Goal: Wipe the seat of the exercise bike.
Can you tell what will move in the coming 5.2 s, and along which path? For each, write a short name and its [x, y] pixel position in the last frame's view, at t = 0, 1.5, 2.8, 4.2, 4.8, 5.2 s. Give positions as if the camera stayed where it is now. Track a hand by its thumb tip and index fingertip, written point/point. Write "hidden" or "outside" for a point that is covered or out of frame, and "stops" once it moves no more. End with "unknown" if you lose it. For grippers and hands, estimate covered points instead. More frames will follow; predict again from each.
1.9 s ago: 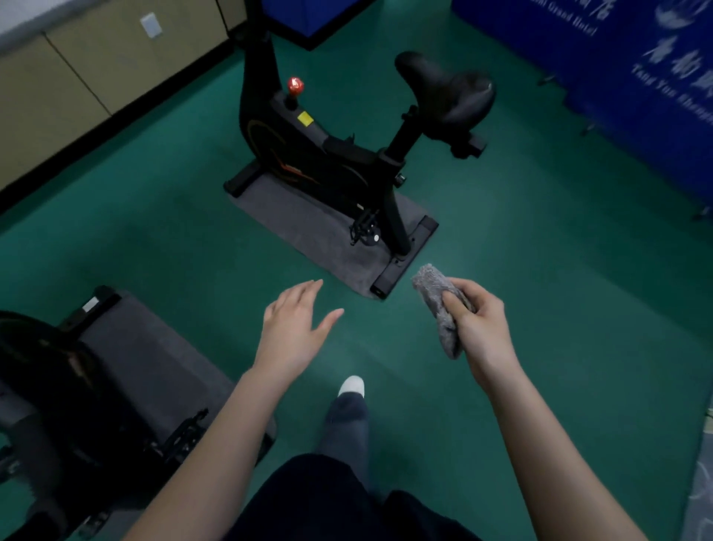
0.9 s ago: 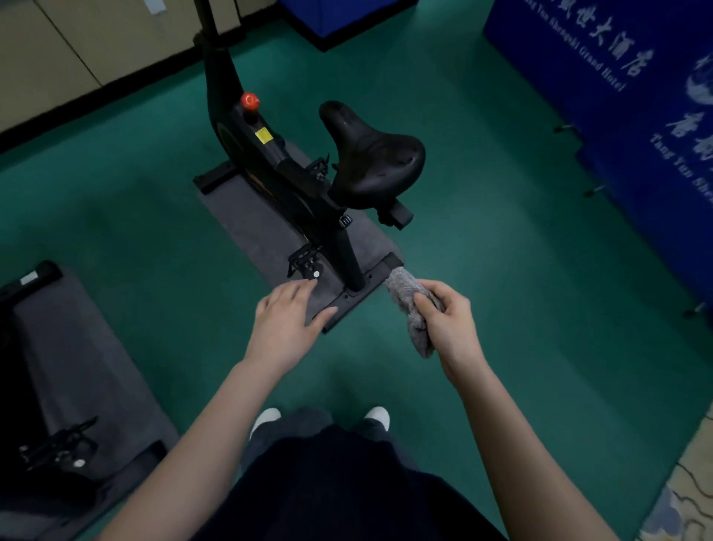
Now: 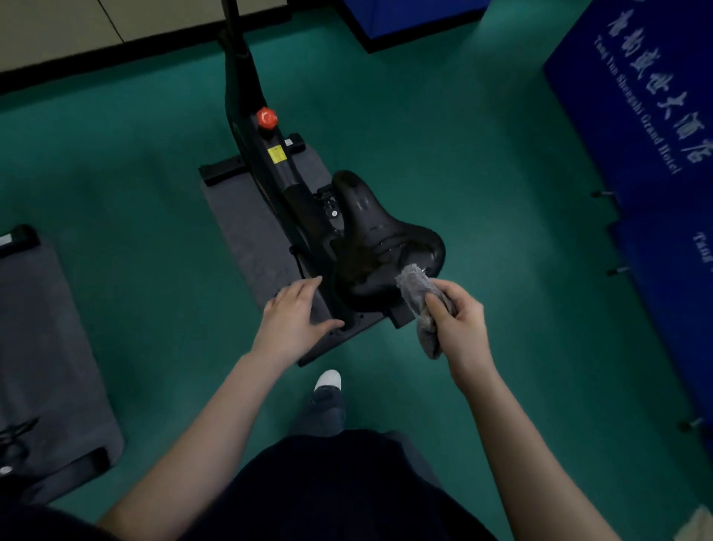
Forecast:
gray cloth: [421, 305] [341, 182] [327, 184] [417, 227] [426, 226] [442, 237]
left hand: [343, 317]/[319, 271] [391, 301]/[338, 263] [392, 301]/[340, 262] [390, 304]/[339, 266] stops
right hand: [428, 295]/[421, 285] [355, 185]/[338, 180] [336, 178]/[323, 179] [426, 228]/[412, 219] [423, 222]/[417, 225] [447, 239]/[439, 231]

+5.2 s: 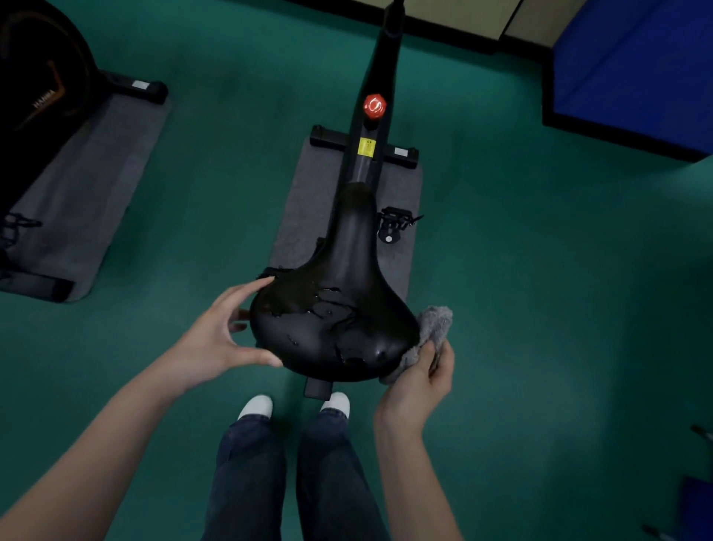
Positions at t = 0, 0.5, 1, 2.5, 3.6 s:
gray cloth: [426, 338] [417, 360] [365, 312] [267, 296] [308, 338]
left hand: [281, 367]/[278, 281] [271, 367]/[279, 280] [266, 359]/[279, 279] [261, 364]/[260, 287] [272, 355]/[267, 286]
right hand: [428, 345]/[428, 329] [409, 373]/[423, 359] [363, 338]/[376, 309] [289, 301]/[269, 289] [332, 350]/[308, 335]

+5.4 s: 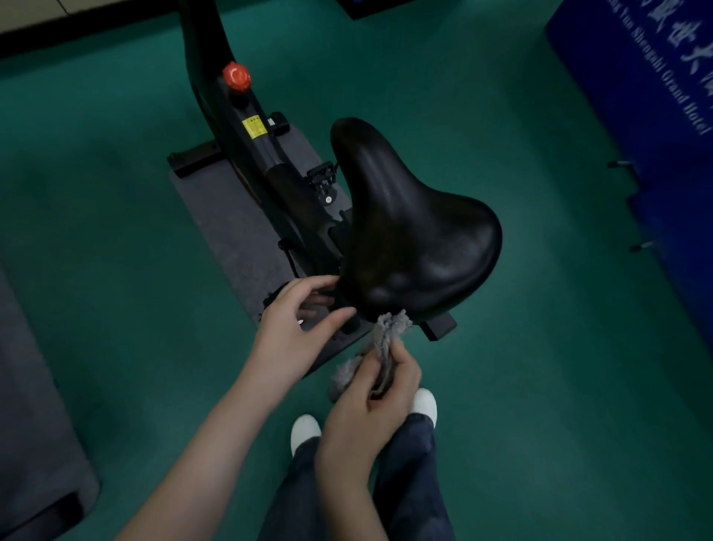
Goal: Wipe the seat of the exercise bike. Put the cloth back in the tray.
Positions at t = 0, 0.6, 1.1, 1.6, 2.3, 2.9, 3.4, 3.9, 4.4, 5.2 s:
gray cloth: [381, 351] [536, 300] outside outside outside outside outside outside outside outside
left hand: [349, 311]/[342, 279] [375, 320]/[385, 297] [639, 284]/[624, 267] outside outside outside outside outside outside outside
right hand: [374, 349]/[388, 334] [544, 299]/[540, 279] outside outside outside outside outside outside outside outside

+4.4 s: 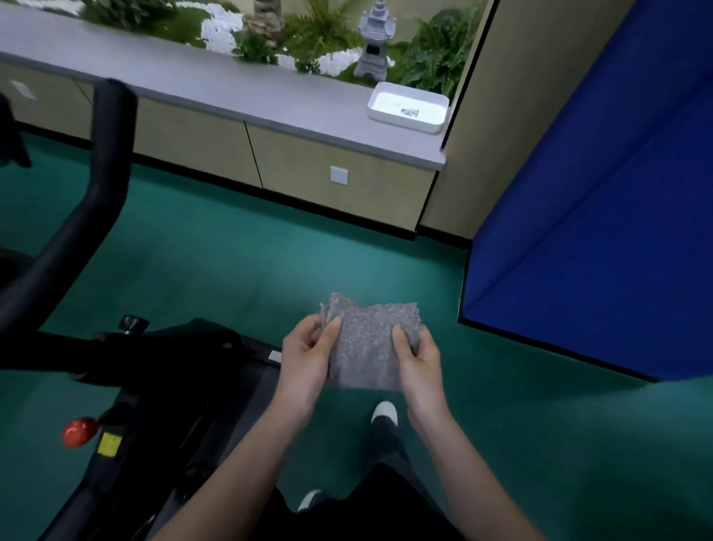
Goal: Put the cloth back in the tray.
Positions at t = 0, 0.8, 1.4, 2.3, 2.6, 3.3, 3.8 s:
gray cloth: [368, 341] [412, 188] [374, 102] [386, 48] [383, 37] [393, 35] [412, 69]
left hand: [338, 320]/[348, 327] [407, 181]/[411, 199] [367, 97]/[374, 98] [380, 28]/[382, 37] [363, 25]/[376, 45] [380, 22]/[387, 37] [402, 55]/[399, 63]
right hand: [393, 328]/[392, 329] [414, 177]/[416, 186] [378, 94]/[380, 100] [383, 34]/[388, 48] [388, 10]/[383, 21] [410, 18]/[403, 27] [427, 65]/[425, 69]

